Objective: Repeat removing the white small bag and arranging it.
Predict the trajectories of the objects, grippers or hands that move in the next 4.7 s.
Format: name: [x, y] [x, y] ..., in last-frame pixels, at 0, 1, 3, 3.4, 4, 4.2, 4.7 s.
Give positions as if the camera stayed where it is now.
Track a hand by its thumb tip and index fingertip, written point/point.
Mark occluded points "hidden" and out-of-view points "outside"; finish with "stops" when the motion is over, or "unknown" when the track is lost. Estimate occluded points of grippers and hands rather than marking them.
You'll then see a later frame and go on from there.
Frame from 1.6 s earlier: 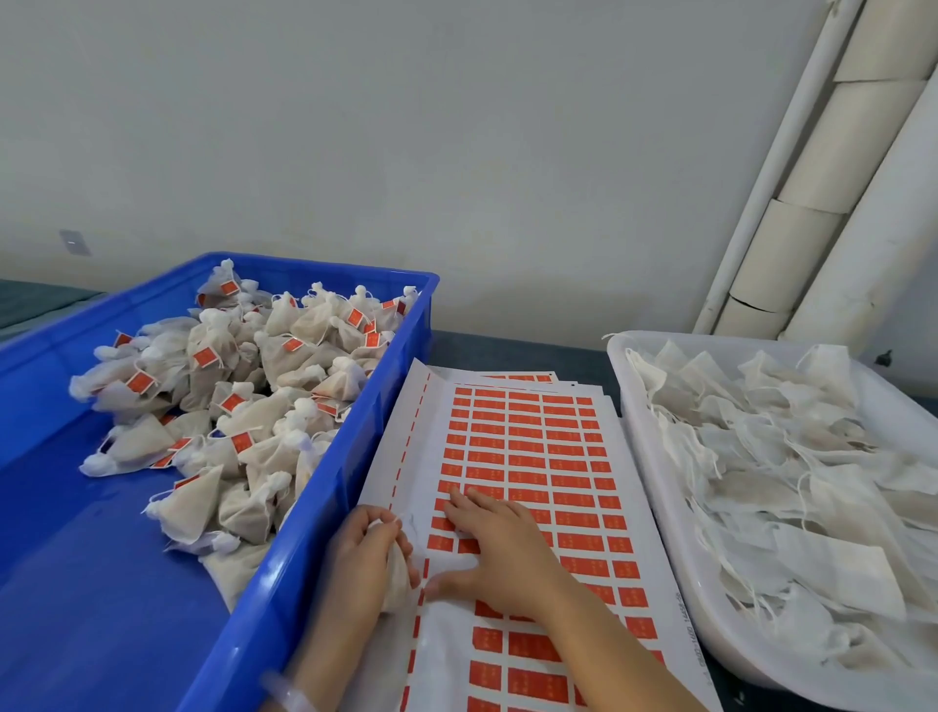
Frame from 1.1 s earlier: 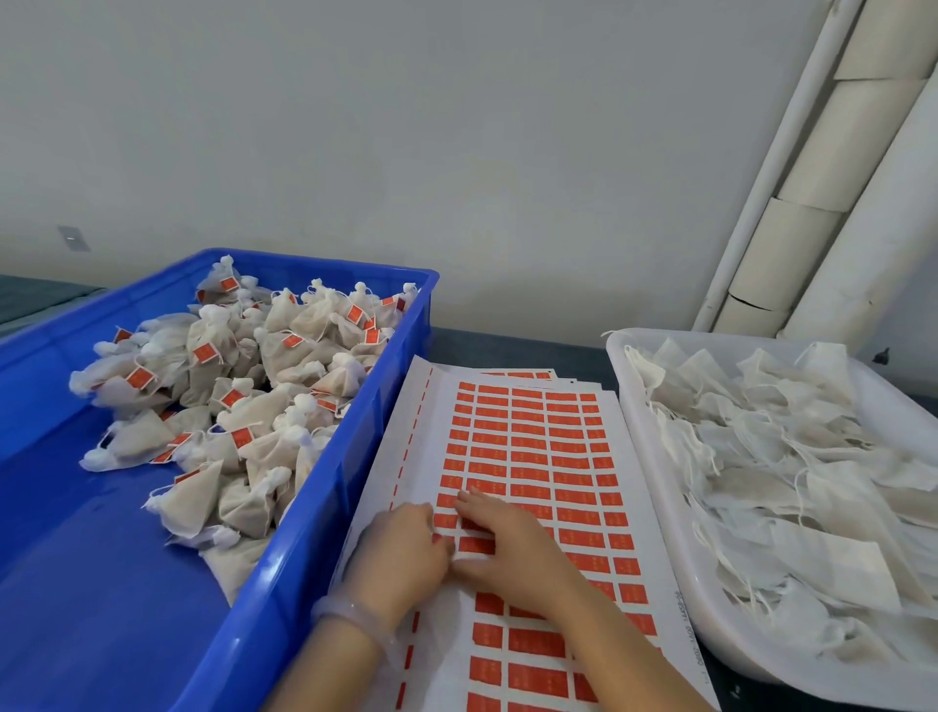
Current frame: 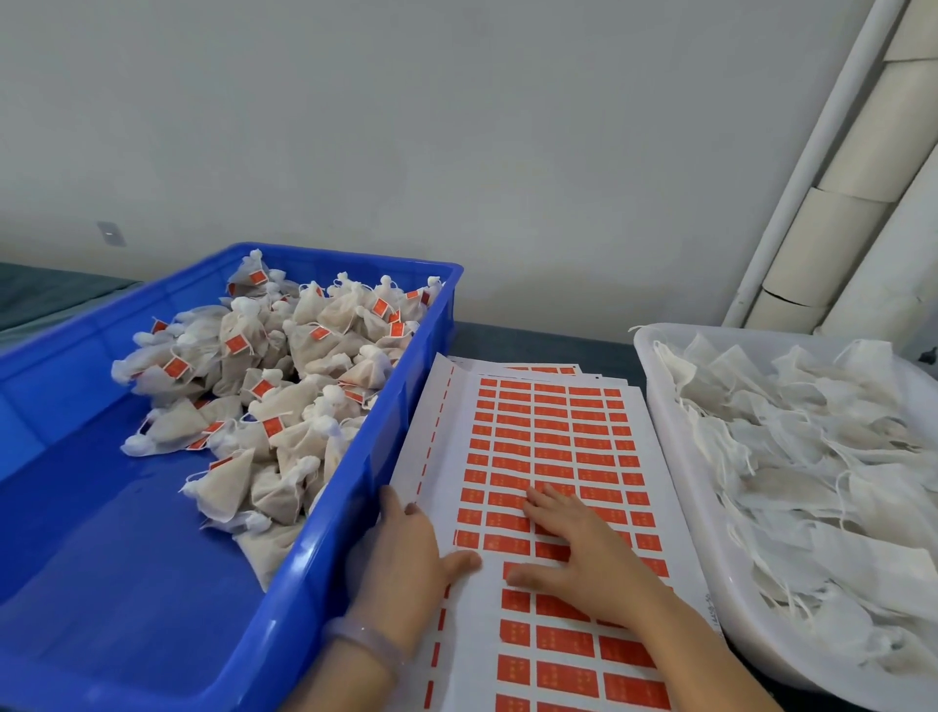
white sheet of red stickers: [545, 511] [552, 505] [550, 526] [549, 521] [552, 526] [551, 515] [544, 531]
small white drawstring bag: hidden [419, 579] [433, 589] [434, 587] [431, 596] [429, 600] [437, 563]
left hand: [482, 544]/[409, 486] [457, 506]/[461, 505] [485, 515]/[489, 529] [476, 505]/[483, 507] [490, 540]/[496, 521] [483, 544]/[494, 521] [489, 548]/[468, 532]
right hand: [500, 564]/[515, 486] [463, 538]/[472, 479] [464, 534]/[475, 523] [465, 534]/[473, 528] [473, 540]/[474, 499] [481, 541]/[473, 499] [482, 547]/[475, 529]

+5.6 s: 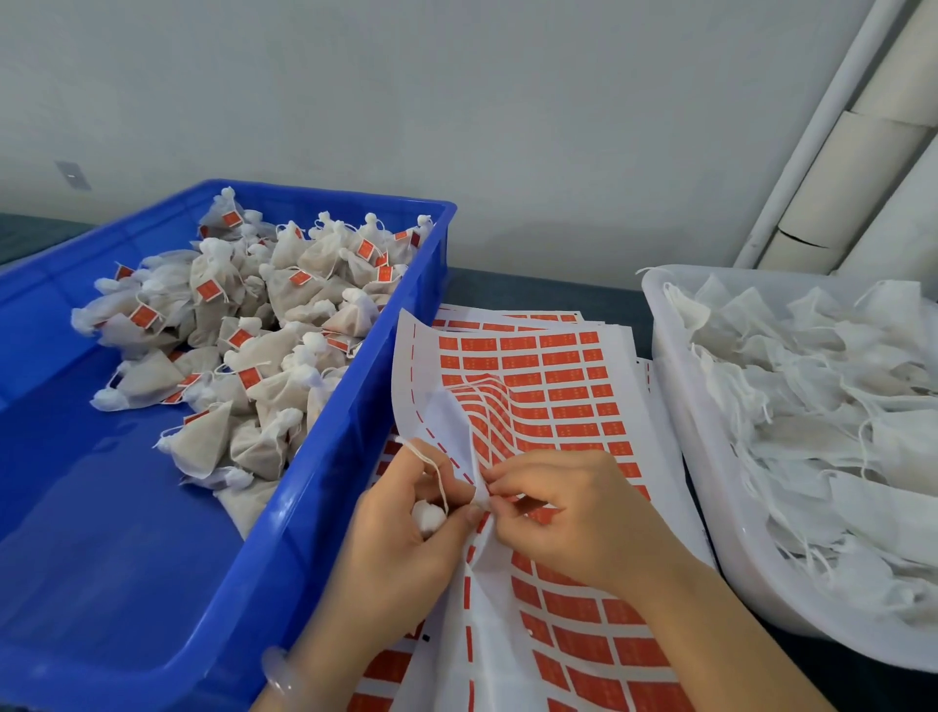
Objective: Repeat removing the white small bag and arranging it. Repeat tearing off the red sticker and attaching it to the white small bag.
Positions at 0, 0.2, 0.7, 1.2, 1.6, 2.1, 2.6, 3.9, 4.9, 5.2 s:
white sheet of red stickers: [542, 492] [545, 492] [546, 494] [543, 493] [542, 497] [536, 502] [556, 472] [543, 467] [547, 480] [552, 486]
small white drawstring bag: [428, 524] [424, 523] [403, 573] [406, 578] [403, 578] [396, 582] [420, 566] [424, 562] stops
left hand: [481, 505]/[461, 493] [478, 501]/[455, 491] [444, 498]/[428, 497] [454, 501]/[439, 500] [448, 498]/[437, 492] [454, 486]/[430, 465] [480, 474]/[498, 476] [490, 465]/[505, 472] stops
right hand: [484, 508]/[472, 503] [486, 496]/[469, 487] [503, 548]/[506, 460] [483, 525]/[474, 492] [489, 521]/[482, 502] [477, 535]/[471, 466] [455, 528]/[477, 435] [476, 511]/[484, 494] [501, 492]/[477, 465] [497, 501]/[485, 489]

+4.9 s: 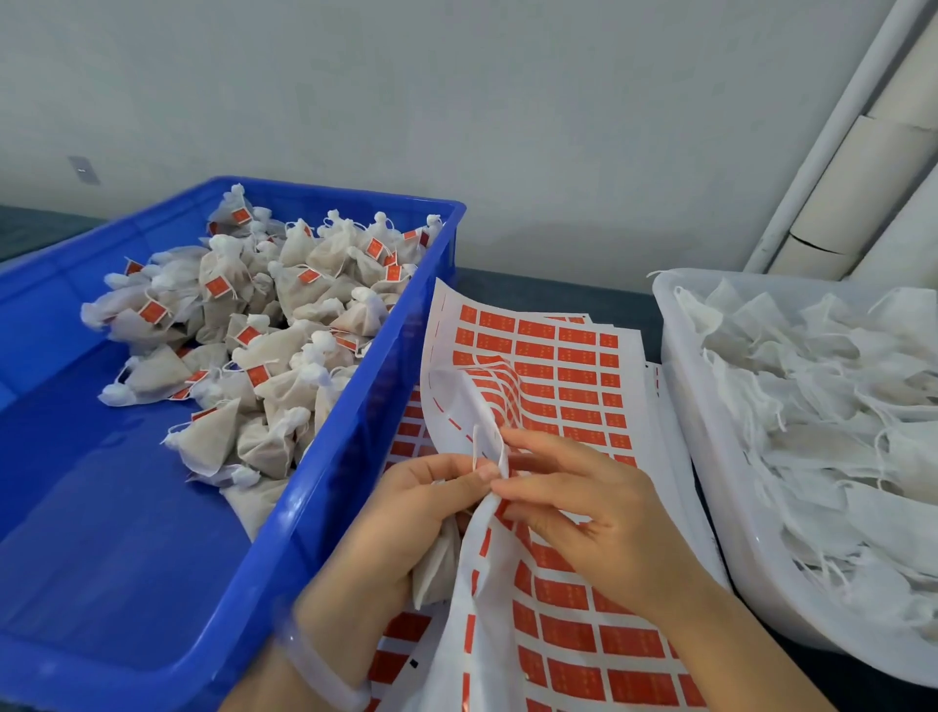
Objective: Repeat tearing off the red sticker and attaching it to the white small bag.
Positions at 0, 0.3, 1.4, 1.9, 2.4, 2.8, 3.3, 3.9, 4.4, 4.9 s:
white sheet of red stickers: [557, 484] [562, 491] [564, 501] [561, 506] stops
small white drawstring bag: [435, 565] [435, 564] [416, 588] [417, 599] [410, 601] [412, 599] [411, 599] [408, 602] stops
left hand: [499, 472]/[513, 479] [502, 475]/[509, 478] [498, 506]/[498, 482] [493, 528]/[460, 487] [486, 509]/[453, 484] [489, 507]/[458, 483] [488, 511]/[459, 486] stops
right hand: [510, 496]/[487, 468] [506, 506]/[494, 492] [502, 510]/[476, 492] [497, 513]/[475, 505] [488, 521]/[476, 519] [486, 525]/[478, 523] [484, 528]/[482, 528] [483, 531]/[482, 527] [501, 510]/[481, 499] [499, 497]/[491, 496]

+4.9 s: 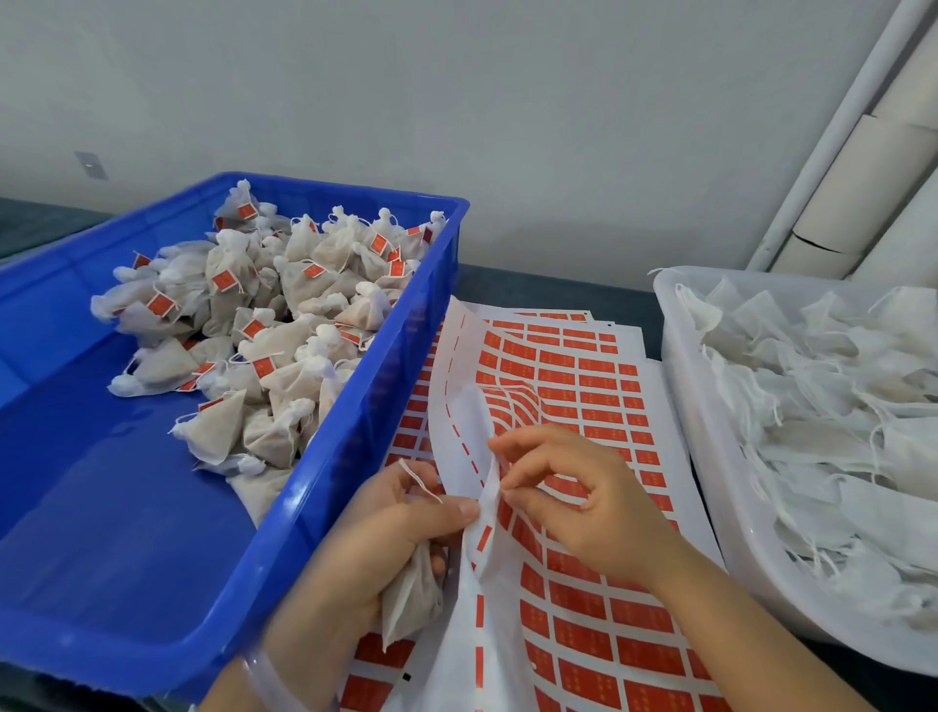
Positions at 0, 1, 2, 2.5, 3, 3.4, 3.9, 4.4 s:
white sheet of red stickers: [557, 499] [560, 497] [558, 500] [560, 495] [545, 488] [554, 482] [558, 475] [558, 475]
small white drawstring bag: [410, 595] [424, 591] [428, 597] [422, 583] [392, 583] [427, 565] [474, 539] [510, 552]
red sticker: hidden [491, 512] [496, 527] [501, 514] [554, 522] [559, 537] [592, 456] [599, 535]
left hand: [487, 508]/[459, 483] [493, 484]/[494, 483] [493, 483]/[501, 495] [485, 463]/[492, 471] [463, 445]/[468, 446] [486, 463]/[478, 444] [488, 450]/[505, 443] [527, 474]/[543, 467]
right hand: [499, 487]/[491, 485] [480, 503]/[482, 493] [484, 518]/[489, 523] [495, 503]/[497, 506] [556, 507]/[552, 511] [547, 519]/[540, 523] [583, 465]/[570, 456] [579, 552]/[571, 532]

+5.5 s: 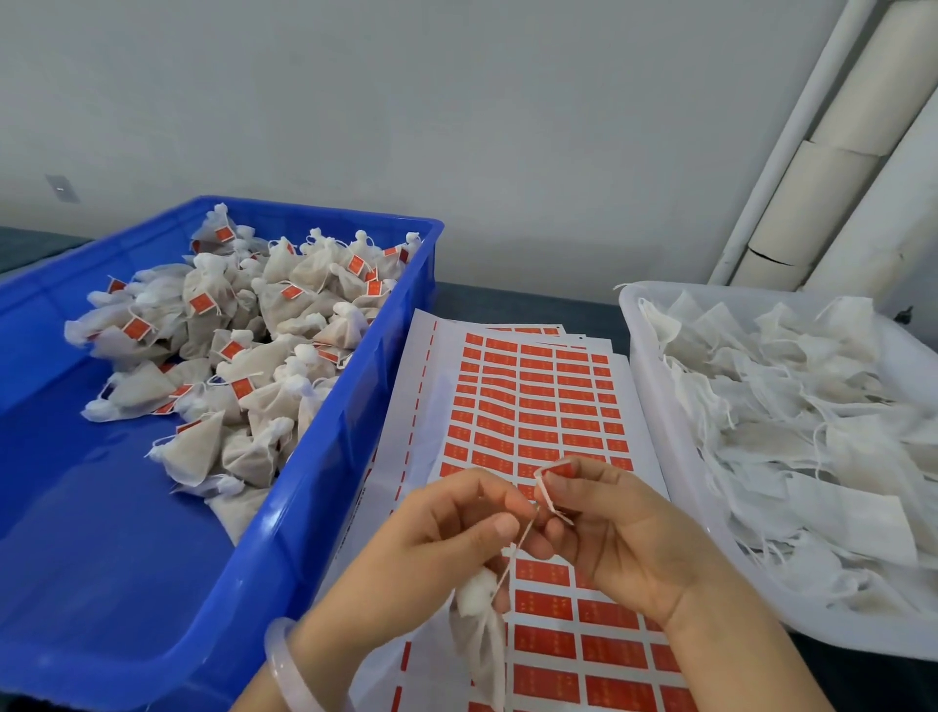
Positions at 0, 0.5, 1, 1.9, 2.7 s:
small white drawstring bag: [479, 628] [489, 623] [508, 630] [511, 646] [503, 555]
red sticker: [554, 486] [567, 482] [522, 515] [522, 516] [519, 504]
left hand: [522, 521]/[542, 519] [508, 536]/[526, 483] [530, 554]/[539, 454] [531, 565]/[549, 475] [508, 518]/[477, 491]
right hand: [537, 493]/[516, 476] [565, 484]/[550, 468] [516, 522]/[507, 527] [502, 512]/[499, 520] [517, 510]/[518, 476]

